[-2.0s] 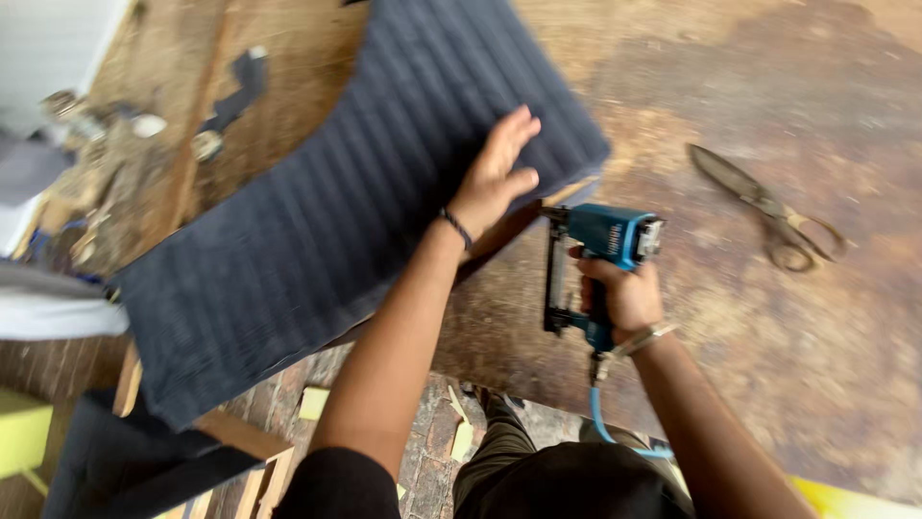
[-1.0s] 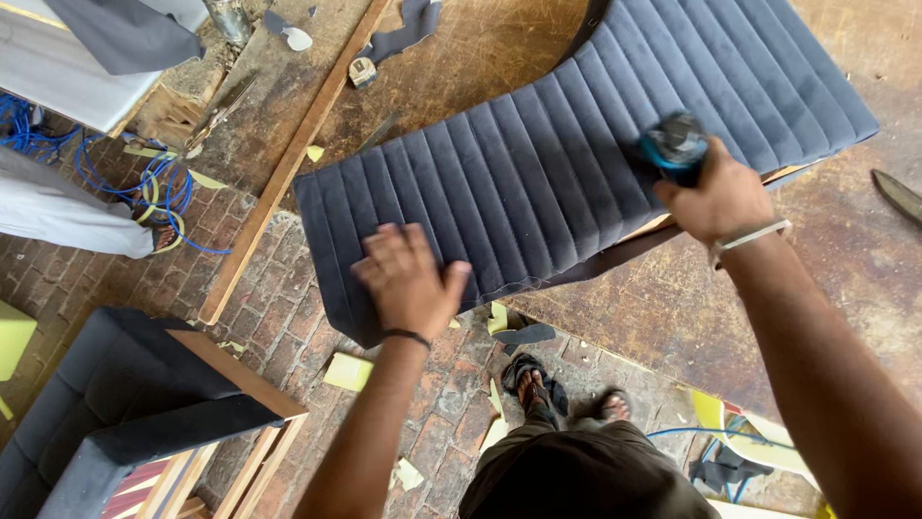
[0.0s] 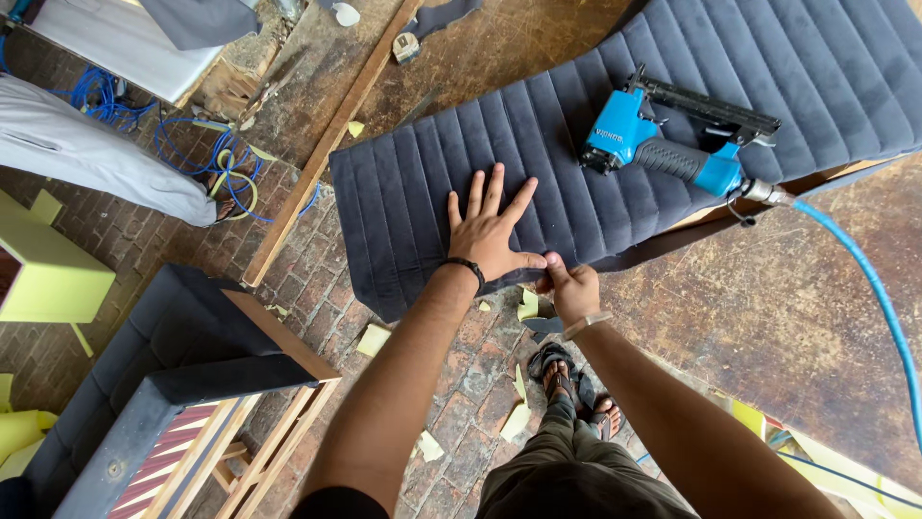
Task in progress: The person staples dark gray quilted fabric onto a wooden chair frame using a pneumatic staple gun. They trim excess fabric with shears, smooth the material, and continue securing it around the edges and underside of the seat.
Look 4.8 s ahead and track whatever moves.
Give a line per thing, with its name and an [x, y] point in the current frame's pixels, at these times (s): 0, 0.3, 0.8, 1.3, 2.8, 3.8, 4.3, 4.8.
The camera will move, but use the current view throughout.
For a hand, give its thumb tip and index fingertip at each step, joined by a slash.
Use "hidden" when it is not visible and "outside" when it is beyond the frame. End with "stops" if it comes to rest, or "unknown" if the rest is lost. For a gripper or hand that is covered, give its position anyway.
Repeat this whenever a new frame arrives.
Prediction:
blue pneumatic staple gun: [666, 141] [666, 141] [676, 160] [601, 305] [628, 279] [608, 292] [609, 293] [641, 301]
wooden chair frame with gray quilted fabric: [591, 166] [596, 159] [605, 162] [598, 170] [629, 138] [610, 141] [610, 141] [600, 146]
left hand: [541, 264]/[529, 183] [538, 258]/[543, 175] [542, 256]/[550, 176] [553, 256]/[570, 179] [581, 229]/[628, 176] [578, 201]/[622, 170] [579, 201]/[620, 168] [573, 196]/[613, 162]
right hand: [548, 250]/[544, 274] [599, 238]/[601, 242] [629, 206]/[700, 152] [584, 320]/[594, 295] [652, 285]/[626, 276] [614, 279]/[587, 284] [606, 279]/[583, 287] [615, 310]/[619, 311]

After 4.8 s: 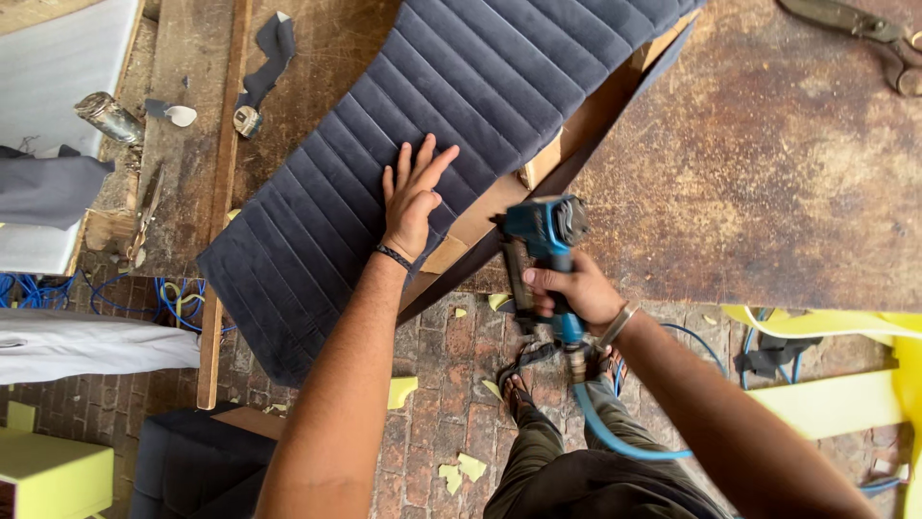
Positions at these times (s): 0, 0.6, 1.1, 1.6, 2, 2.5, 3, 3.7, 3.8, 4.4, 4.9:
blue pneumatic staple gun: [542, 252] [553, 216] [543, 214] [521, 326] [468, 326] [437, 347] [442, 356] [413, 378] [412, 378] [409, 373] [417, 355]
wooden chair frame with gray quilted fabric: [432, 137] [425, 141] [425, 147] [457, 165] [433, 184] [422, 187] [427, 197] [425, 209] [423, 210] [418, 204] [419, 198]
left hand: [434, 192]/[454, 145] [432, 193]/[448, 147] [433, 193]/[443, 149] [406, 294]/[370, 235] [397, 291]/[395, 237] [375, 339]/[363, 268] [367, 338]/[348, 290] [360, 338]/[354, 281] [360, 339]/[355, 281] [341, 322]/[345, 276] [334, 320]/[340, 275]
right hand: [525, 271]/[532, 270] [559, 237]/[539, 194] [556, 238]/[552, 206] [512, 332]/[514, 328] [487, 316]/[468, 319] [449, 327]/[431, 331] [437, 383]/[436, 367] [431, 401]/[423, 378] [430, 403]/[420, 370] [435, 400]/[419, 354] [428, 383]/[427, 359]

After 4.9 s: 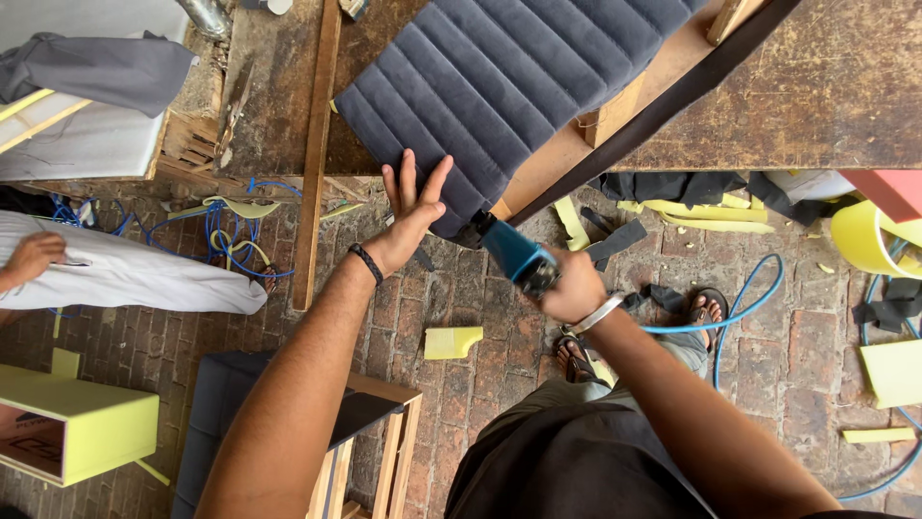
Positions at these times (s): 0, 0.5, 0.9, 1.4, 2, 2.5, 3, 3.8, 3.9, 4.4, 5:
blue pneumatic staple gun: [520, 257] [562, 215] [570, 204] [689, 244] [744, 197] [664, 37] outside outside outside outside outside
wooden chair frame with gray quilted fabric: [547, 58] [561, 50] [557, 46] [583, 37] outside outside outside outside outside outside outside
left hand: [441, 203]/[446, 159] [444, 203]/[442, 157] [441, 203]/[440, 161] [527, 200]/[467, 133] [527, 130]/[531, 59] [374, 58]/outside [313, 10]/outside outside outside outside outside
right hand: [532, 285]/[530, 261] [565, 219]/[538, 214] [563, 208]/[538, 214] [679, 262]/[681, 266] [742, 220]/[753, 224] [648, 84]/[655, 72] outside outside outside outside outside

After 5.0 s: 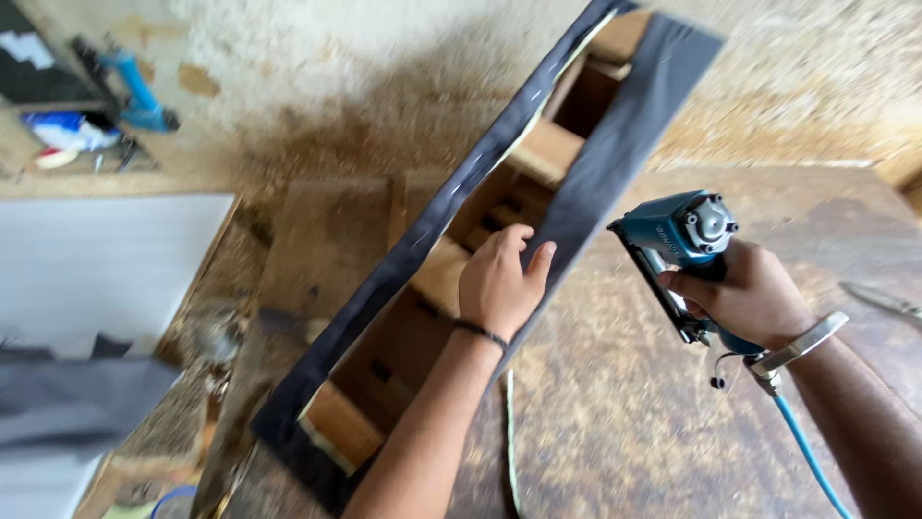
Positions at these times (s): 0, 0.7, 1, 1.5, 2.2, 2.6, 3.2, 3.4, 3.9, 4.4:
blue pneumatic staple gun: [684, 252] [613, 172] [630, 125] [682, 49] [691, 122] [684, 279] [721, 426] [738, 443] [753, 460] [744, 439]
wooden chair frame with gray quilted fabric: [490, 238] [464, 237] [462, 241] [464, 237] [459, 244] [455, 261] stops
left hand: [546, 239]/[526, 236] [531, 190]/[520, 198] [521, 191]/[512, 199] [512, 197]/[507, 216] [523, 202]/[519, 214] [619, 301]/[605, 237] [700, 450]/[685, 431] [720, 454]/[716, 424] [730, 464]/[737, 456] [712, 461]/[705, 453]
right hand: [667, 281]/[690, 290] [602, 198]/[627, 203] [618, 149]/[636, 154] [658, 66]/[676, 79] [668, 119]/[661, 123] [681, 286]/[648, 263] [751, 437]/[735, 432] [767, 455]/[753, 474] [786, 470]/[774, 468] [758, 448]/[736, 430]

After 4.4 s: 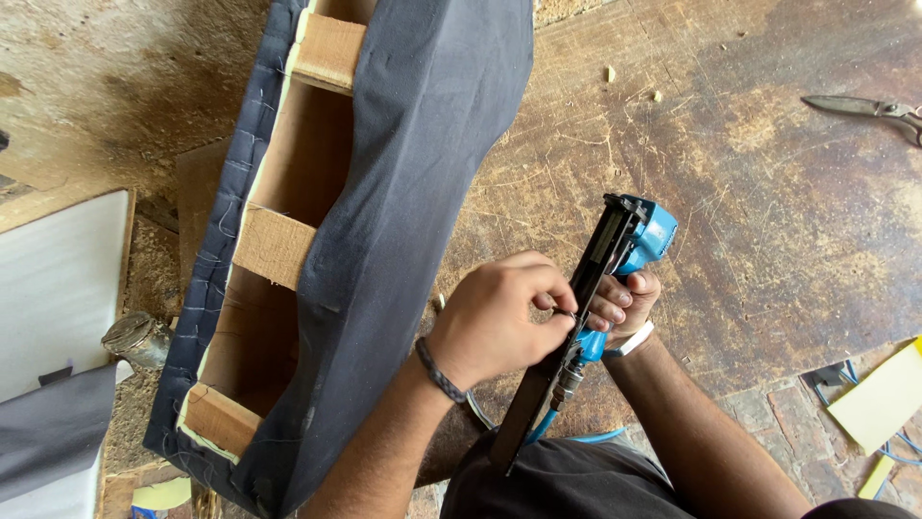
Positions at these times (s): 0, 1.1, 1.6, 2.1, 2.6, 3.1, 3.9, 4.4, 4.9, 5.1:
blue pneumatic staple gun: [608, 277] [448, 93] outside outside outside [373, 105] [343, 349] [343, 348] [314, 341] [326, 362]
wooden chair frame with gray quilted fabric: [346, 209] [346, 209] [357, 192] [347, 190] [327, 189] [296, 231] [281, 249] stops
left hand: [567, 312]/[561, 307] [395, 151]/[446, 163] [419, 145]/[392, 60] [417, 135]/[393, 53] [416, 160]/[373, 79] [282, 379]/[282, 385] [302, 397]/[292, 405] [337, 420]/[315, 398] [313, 402]/[301, 386] [239, 370]/[242, 351]
right hand: [637, 276]/[613, 267] [465, 123]/[476, 118] outside outside outside [395, 164]/[417, 153] [400, 366]/[416, 344] [400, 358]/[415, 335] [362, 351]/[383, 329] [378, 371]/[399, 347]

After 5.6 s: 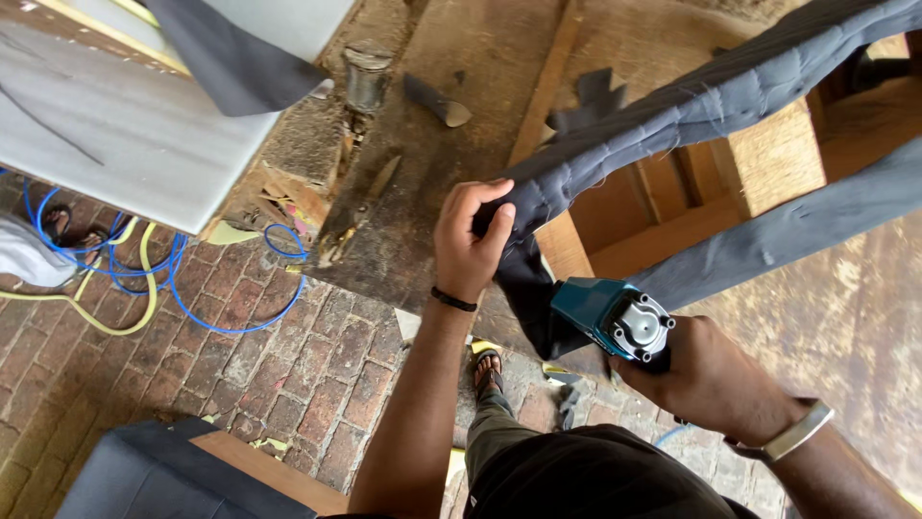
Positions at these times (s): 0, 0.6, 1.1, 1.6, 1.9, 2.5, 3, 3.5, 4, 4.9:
blue pneumatic staple gun: [619, 320] [744, 501] [831, 339] [853, 293] stops
wooden chair frame with gray quilted fabric: [749, 180] [863, 395] [776, 359] outside stops
large metal shears: hidden hidden outside outside outside outside outside outside outside [659, 450]
left hand: [510, 203]/[505, 186] [581, 362]/[573, 363] [680, 353]/[670, 296] [841, 393]/[862, 351] [808, 347]/[821, 308] [740, 350]/[729, 314] [736, 373]/[756, 328] [671, 408]/[652, 383] [501, 380]/[445, 381] [506, 383]/[508, 385]
right hand: [614, 369]/[627, 360] outside [844, 398]/[858, 343] outside [892, 428]/[908, 408] [892, 412]/[910, 394] [875, 383]/[885, 381] [875, 437]/[863, 434] [706, 504]/[712, 495] [670, 438]/[684, 422]

